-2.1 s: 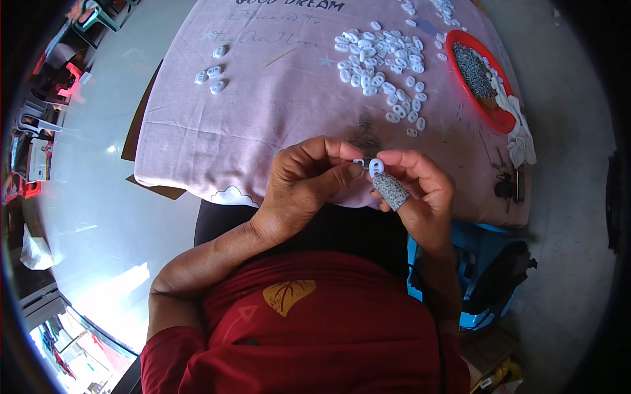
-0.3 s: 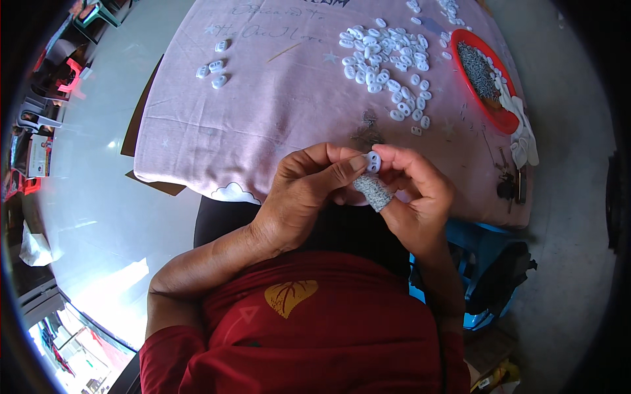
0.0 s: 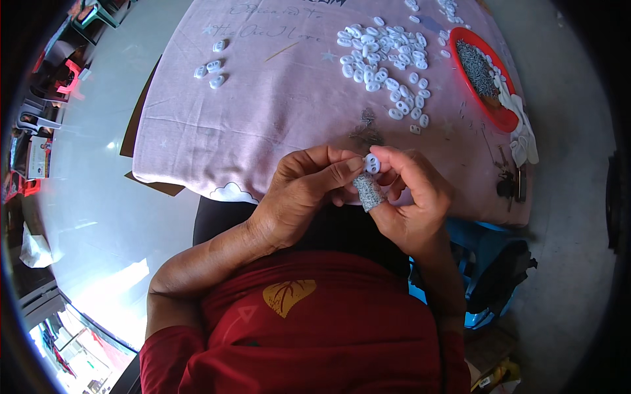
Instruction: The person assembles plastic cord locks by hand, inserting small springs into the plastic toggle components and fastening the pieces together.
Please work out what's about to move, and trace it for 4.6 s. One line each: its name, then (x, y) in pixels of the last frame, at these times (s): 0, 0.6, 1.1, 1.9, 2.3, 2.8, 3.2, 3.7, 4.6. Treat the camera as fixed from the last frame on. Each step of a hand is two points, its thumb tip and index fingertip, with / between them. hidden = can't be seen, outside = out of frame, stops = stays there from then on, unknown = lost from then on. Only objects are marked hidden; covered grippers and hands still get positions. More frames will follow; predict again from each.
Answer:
white oval cord lock housing: (372, 164) (371, 169) (369, 175) hidden hidden (366, 166) (369, 170) (371, 176) (217, 79)
left hand: (353, 162)/(362, 166) (357, 162)/(360, 173) (358, 168)/(365, 172) (355, 168)/(362, 173) (354, 170)/(361, 173) (348, 165)/(356, 168) (347, 167)/(360, 166) (354, 175)/(361, 175) (212, 85)/(209, 76)
right hand: (373, 179)/(378, 151) (372, 185)/(375, 151) (378, 184)/(371, 147) (378, 178)/(373, 164) (377, 177)/(375, 175) (384, 180)/(371, 142) (380, 180)/(374, 149) (386, 186)/(373, 158) (438, 156)/(431, 136)

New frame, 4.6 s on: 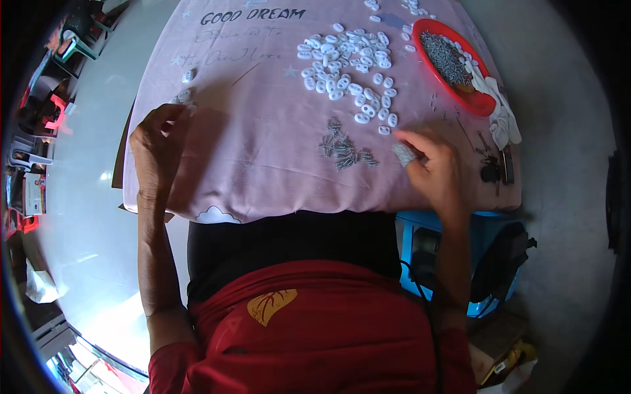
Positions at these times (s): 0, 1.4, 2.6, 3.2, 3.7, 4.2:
small white cord lock plunger: (384, 130) (384, 130) (384, 130) (384, 130) (377, 143) (369, 159)
left hand: (186, 114)/(183, 106) (357, 149)/(359, 153) (336, 180)/(330, 152) (362, 149)/(372, 137) (381, 128)/(386, 122) (357, 155)/(370, 143)
right hand: (413, 153)/(404, 135) (377, 161)/(372, 138) (405, 160)/(406, 153) (405, 156)/(405, 151) (408, 153)/(409, 146) (398, 171)/(397, 157)

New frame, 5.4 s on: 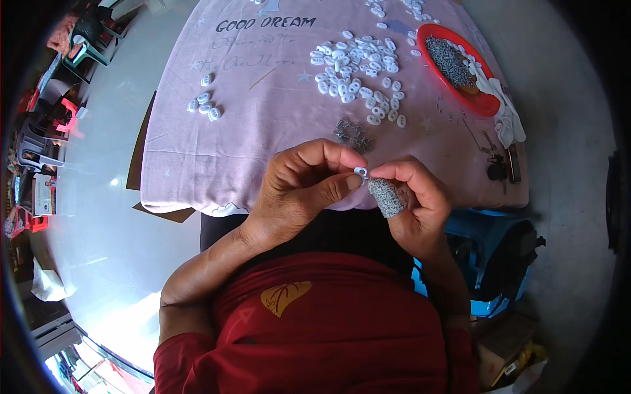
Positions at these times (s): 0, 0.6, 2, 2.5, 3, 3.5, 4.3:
small white cord lock plunger: (361, 173) (356, 176) (353, 177) (354, 183) (353, 185) (338, 169) (348, 158)
white oval cord lock housing: (374, 119) (374, 119) (374, 119) (374, 119) (374, 119) (374, 119) (381, 156)
small metal spring: (369, 179) (361, 181) hidden (362, 185) (353, 180) (345, 175) (357, 161)
left hand: (350, 182)/(361, 167) (349, 186)/(357, 172) (348, 179)/(353, 178) (350, 180)/(355, 185) (352, 186)/(354, 189) (335, 169)/(336, 173) (344, 159)/(349, 161)
right hand: (378, 186)/(377, 172) (377, 185)/(373, 175) (371, 193)/(368, 178) (377, 193)/(377, 181) (369, 197)/(370, 186) (374, 172)/(370, 155) (390, 161)/(380, 146)

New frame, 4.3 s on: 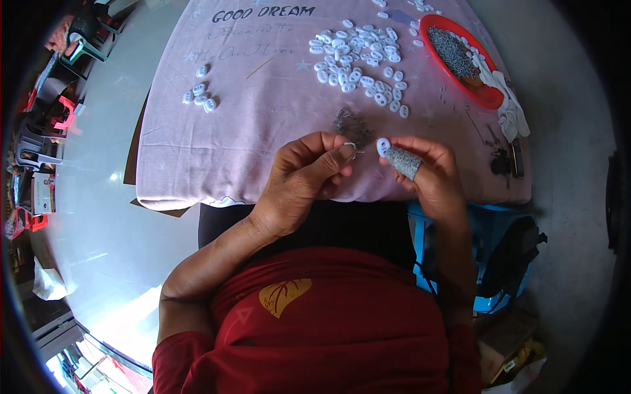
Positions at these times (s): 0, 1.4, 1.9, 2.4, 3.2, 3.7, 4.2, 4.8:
small white cord lock plunger: (350, 150) (356, 158) (360, 164) (356, 165) hidden hidden hidden hidden
white oval cord lock housing: (384, 148) (370, 161) (371, 161) (364, 164) (365, 158) (366, 173) (358, 177) (355, 182)
left hand: (346, 150)/(350, 152) (353, 159)/(357, 161) (352, 163)/(359, 155) (349, 167)/(356, 160) (347, 153)/(354, 153) (353, 163)/(358, 170) (354, 167)/(354, 178) (353, 173)/(350, 185)
right hand: (394, 153)/(383, 138) (380, 167)/(370, 153) (381, 169)/(371, 150) (375, 171)/(363, 160) (366, 179)/(368, 141) (370, 190)/(365, 157) (368, 184)/(364, 162) (377, 187)/(372, 175)

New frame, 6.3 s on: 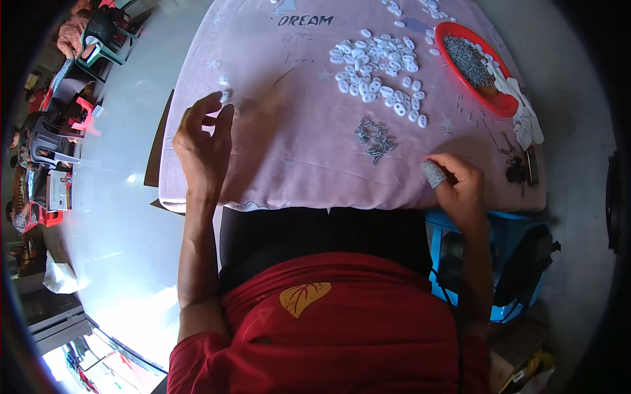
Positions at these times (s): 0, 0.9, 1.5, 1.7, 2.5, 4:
white oval cord lock housing: (226, 97) (242, 98) stops
left hand: (235, 110)/(231, 100) outside (360, 145)/(376, 132) (373, 143)/(382, 134) (347, 99)/(356, 89) (355, 105)/(362, 93)
right hand: (432, 171)/(430, 157) (413, 145)/(399, 130) (409, 155)/(400, 142) (410, 153)/(401, 135) (421, 163)/(406, 140) (426, 159)/(421, 144)

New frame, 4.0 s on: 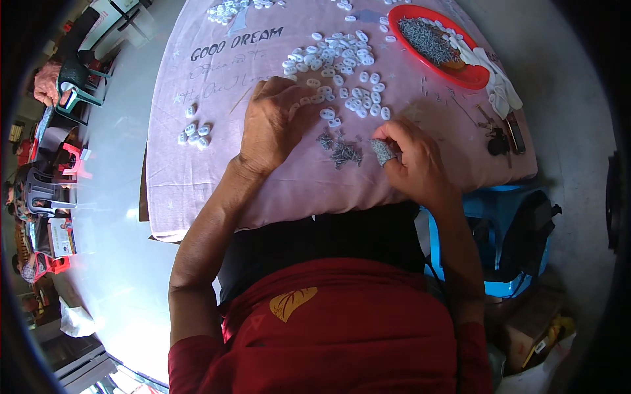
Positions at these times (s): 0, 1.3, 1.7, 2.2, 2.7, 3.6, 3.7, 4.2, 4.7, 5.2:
small metal spring: hidden hidden hidden (359, 165) (361, 176) (361, 185) (361, 186) (360, 192) stops
left hand: (313, 112)/(317, 99) (329, 120)/(334, 113) (339, 155)/(340, 150) (352, 176)/(357, 165) (355, 179)/(357, 180) (349, 187)/(359, 177) (348, 187)/(358, 177) (348, 192)/(356, 182) stops
right hand: (396, 151)/(387, 138) (384, 143)/(372, 131) (389, 153)/(381, 137) (379, 177)/(373, 162) (375, 189)/(369, 172) (376, 197)/(372, 186) (377, 198)/(373, 186) (381, 204)/(371, 191) (377, 206)/(371, 192) (376, 205)/(372, 191)

